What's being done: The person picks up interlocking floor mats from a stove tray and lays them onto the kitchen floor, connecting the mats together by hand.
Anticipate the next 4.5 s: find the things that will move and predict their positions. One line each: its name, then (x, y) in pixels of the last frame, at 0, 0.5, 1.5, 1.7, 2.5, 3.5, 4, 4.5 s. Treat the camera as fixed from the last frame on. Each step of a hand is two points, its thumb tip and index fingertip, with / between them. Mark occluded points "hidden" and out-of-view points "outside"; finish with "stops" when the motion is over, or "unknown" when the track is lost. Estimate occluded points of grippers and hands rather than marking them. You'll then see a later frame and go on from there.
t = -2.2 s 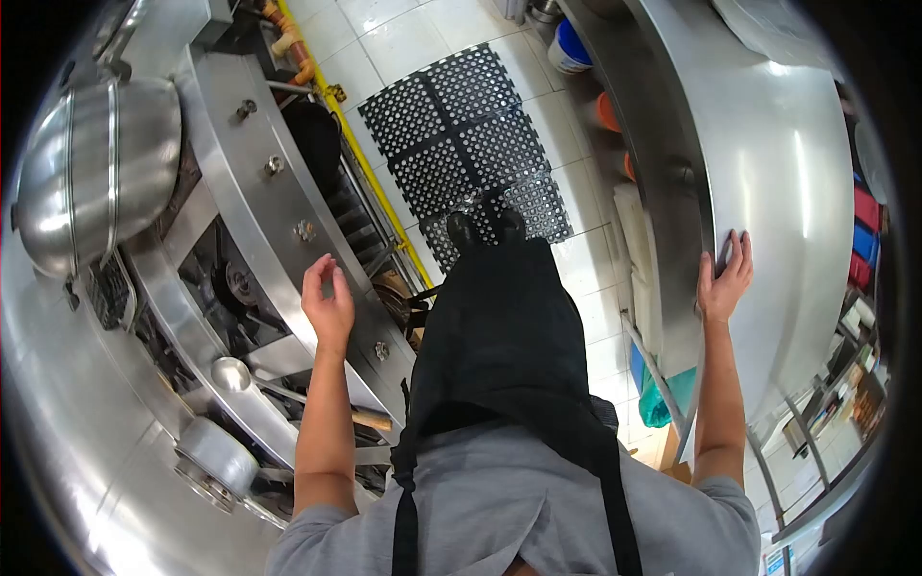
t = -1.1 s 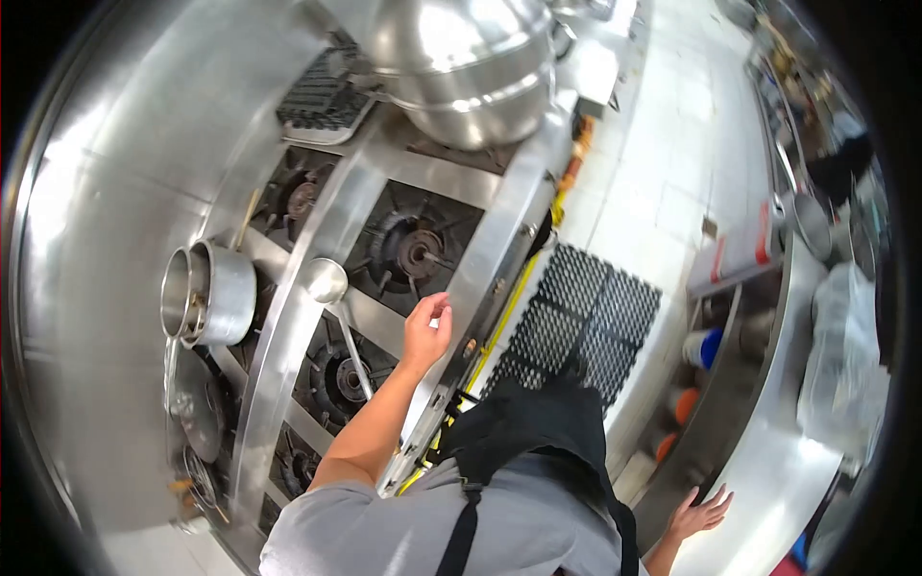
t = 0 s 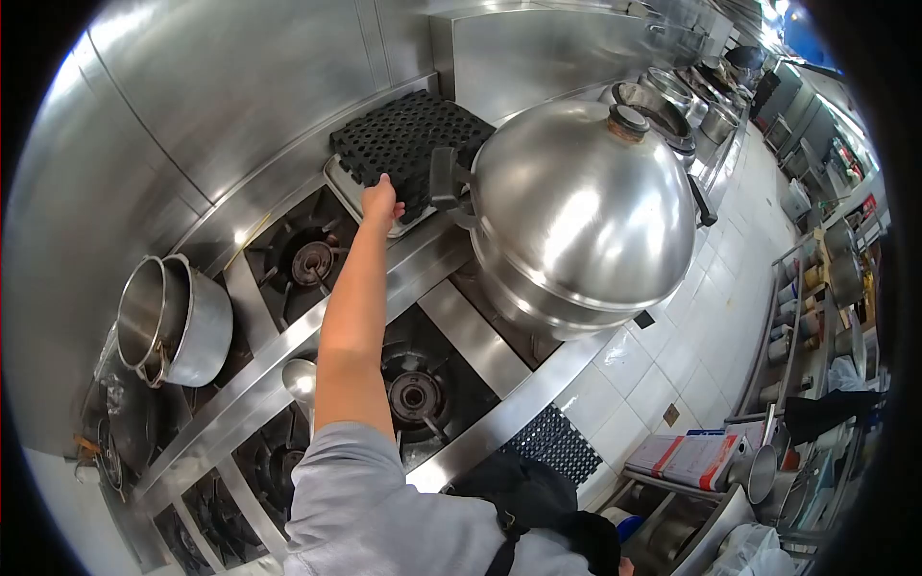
black perforated interlocking floor mat: (403, 137) (413, 137) (219, 318) (400, 481) outside outside outside outside
black perforated interlocking floor mat: hidden hidden (240, 342) (408, 488) (430, 568) (397, 540) (394, 528) (393, 529)
left hand: (385, 174)/(392, 190) (394, 152)/(398, 161) (176, 514)/(159, 460) outside outside (381, 557)/(387, 558) stops
right hand: (610, 555)/(611, 556) (631, 534)/(628, 537) (618, 512)/(617, 512) (595, 540)/(573, 526) outside outside outside outside

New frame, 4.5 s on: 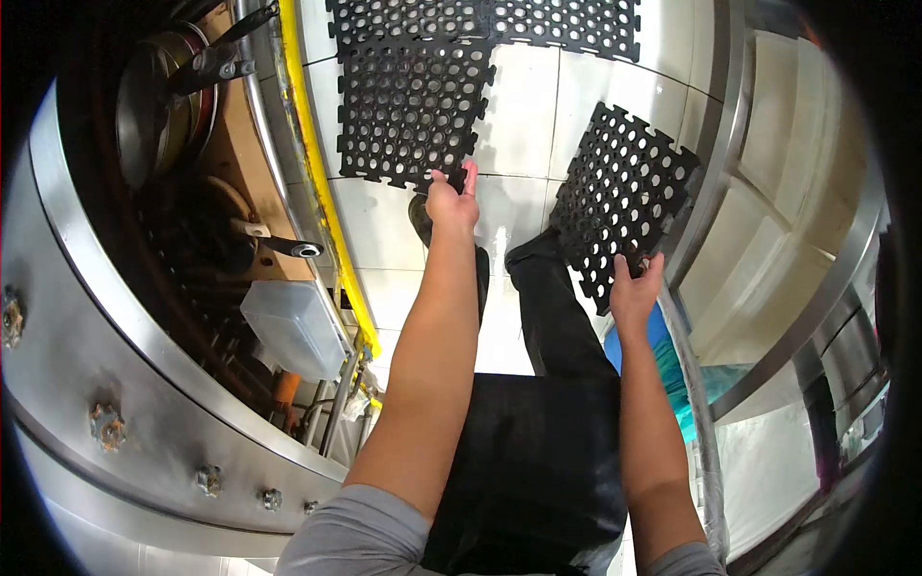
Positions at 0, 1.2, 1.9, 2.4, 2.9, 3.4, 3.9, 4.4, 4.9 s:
black perforated interlocking floor mat: (622, 202) (623, 200) (562, 124) (567, 121) stops
left hand: (431, 173)/(447, 163) (457, 166)/(468, 172) (494, 166)/(474, 144) (503, 166)/(490, 139) (431, 212)/(422, 203) (244, 446)/(225, 401) unknown
right hand: (621, 256)/(639, 245) (618, 255)/(633, 246) (618, 150)/(629, 145) (623, 151)/(634, 145) (613, 218)/(632, 200) (740, 564)/(786, 530) unknown

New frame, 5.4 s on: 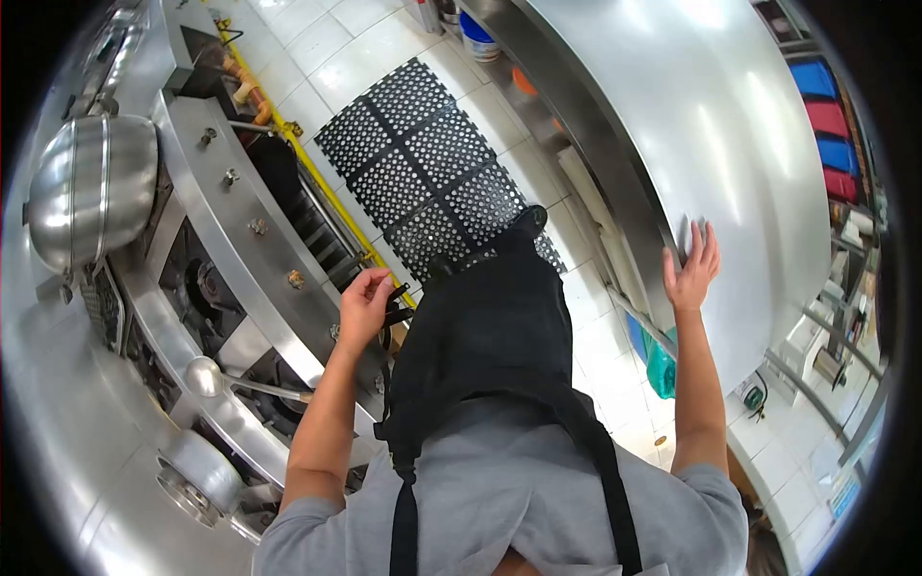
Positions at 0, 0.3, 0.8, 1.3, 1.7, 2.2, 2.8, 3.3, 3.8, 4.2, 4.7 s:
black perforated interlocking floor mat: (101, 305) (101, 305) (101, 305) (101, 305) (101, 305) (101, 305) (95, 313) (86, 324) (99, 396) (133, 371) (261, 268)
black perforated interlocking floor mat: hidden hidden hidden hidden hidden hidden hidden (97, 307) (98, 350) (145, 327) (328, 308)
left hand: (389, 284)/(389, 276) (384, 299)/(385, 292) (361, 312)/(362, 304) (326, 323)/(325, 315) (210, 321)/(210, 314) (113, 348)/(115, 343) (90, 326)/(98, 323) (78, 340)/(80, 341) (94, 422)/(93, 423) (121, 430)/(118, 428) (220, 364)/(211, 355)
right hand: (669, 252)/(694, 227) (669, 246)/(695, 219) (667, 245)/(693, 222) (669, 246)/(695, 225) (634, 223)/(667, 197) (466, 125)/(472, 97) (382, 78)/(402, 74) (349, 59)/(352, 55) (330, 73)/(335, 70) (203, 196)/(222, 225) (366, 230)/(343, 210)

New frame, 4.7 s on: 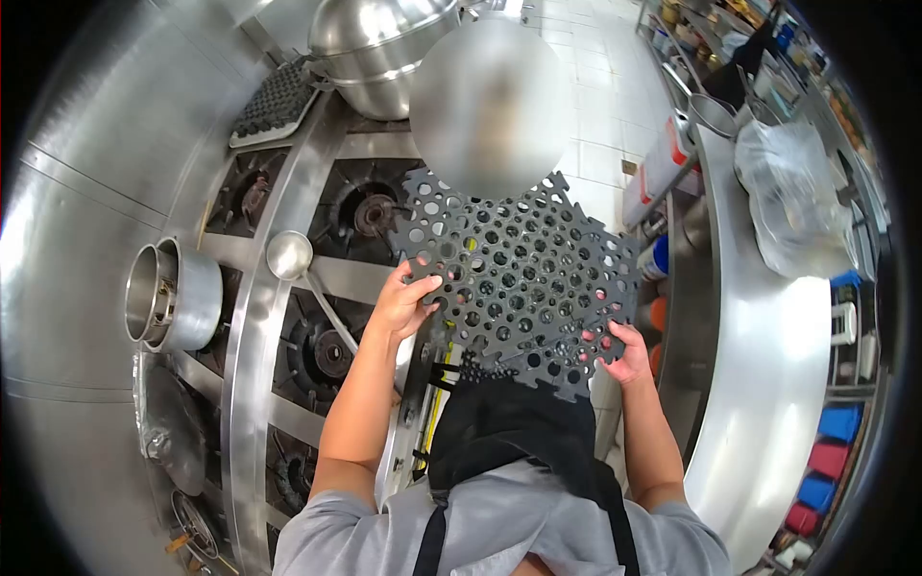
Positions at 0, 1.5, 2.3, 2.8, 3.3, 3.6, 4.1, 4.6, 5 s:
black perforated interlocking floor mat: (504, 266) (468, 503) (464, 512) (464, 506) stops
black perforated interlocking floor mat: (565, 338) (530, 559) (523, 497) (523, 488) (524, 487) (518, 498) (523, 487) stops
left hand: (436, 281)/(428, 267) (453, 521)/(448, 519) (460, 524)/(459, 524) (459, 520)/(459, 521) (457, 518)/(456, 519) stops
right hand: (613, 323)/(602, 300) (535, 573)/(536, 566) (536, 505)/(539, 499) (548, 494)/(552, 493) (547, 494)/(551, 492) (543, 508)/(544, 505) (515, 508)/(513, 506) stops

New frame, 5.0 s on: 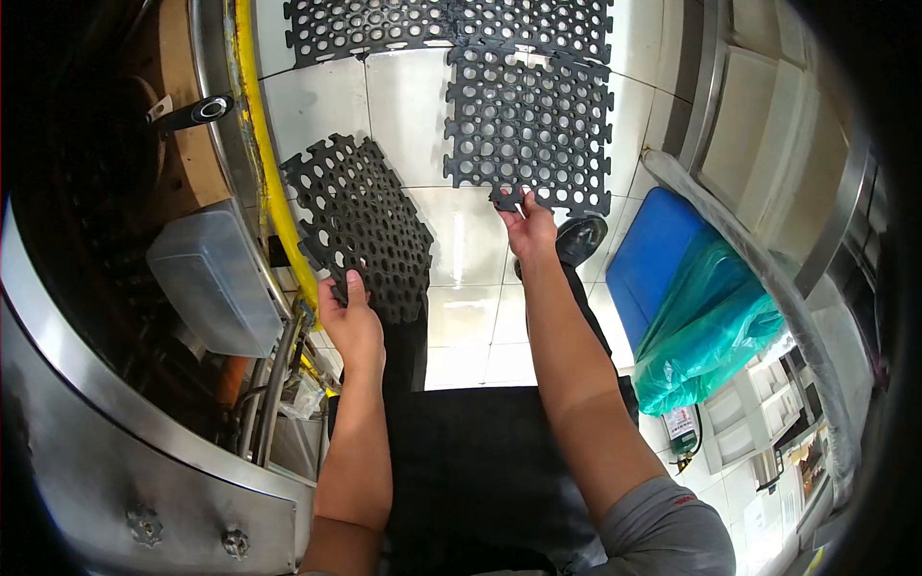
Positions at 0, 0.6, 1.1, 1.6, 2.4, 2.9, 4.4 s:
black perforated interlocking floor mat: (357, 225) (355, 225) (356, 222) (355, 221) (357, 221) (362, 220) (371, 211)
right hand: (530, 195)/(527, 189) (532, 195)/(527, 191) (523, 195)/(518, 193) (528, 194)/(522, 192) (543, 201)/(544, 197) (607, 169)/(607, 167) (596, 132)/(601, 137)

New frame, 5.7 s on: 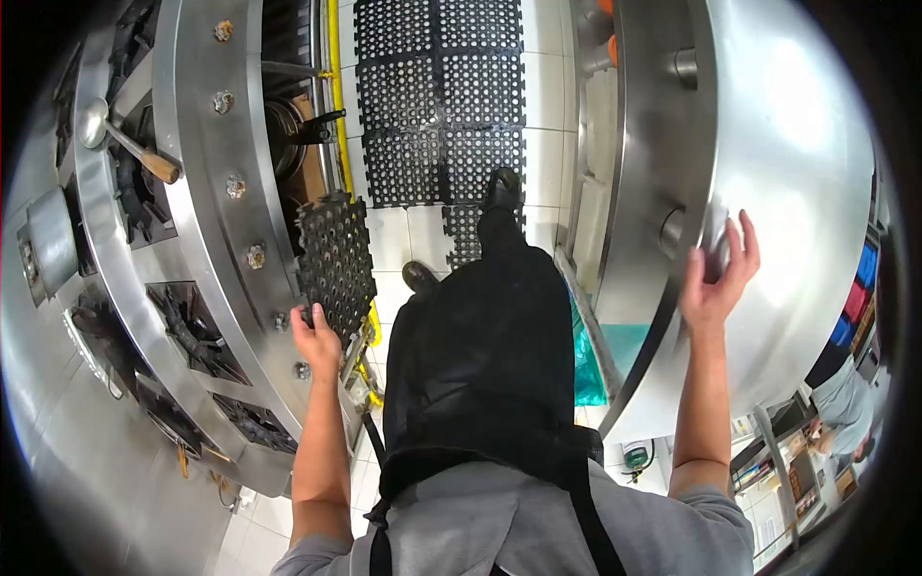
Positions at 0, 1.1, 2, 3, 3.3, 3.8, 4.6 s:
black perforated interlocking floor mat: (336, 264) (317, 343) (309, 293) (298, 315) (303, 295) (314, 309) (337, 261)
left hand: (318, 306)/(311, 307) (303, 377)/(299, 375) (290, 335)/(285, 332) (284, 358)/(281, 357) (288, 338)/(285, 334) (293, 341)/(291, 337) (310, 319)/(304, 316)
right hand: (699, 246)/(731, 219) (701, 256)/(747, 246) (710, 250)/(748, 240) (715, 250)/(750, 242) (715, 249)/(748, 243) (719, 254)/(756, 250) (723, 256)/(755, 248)

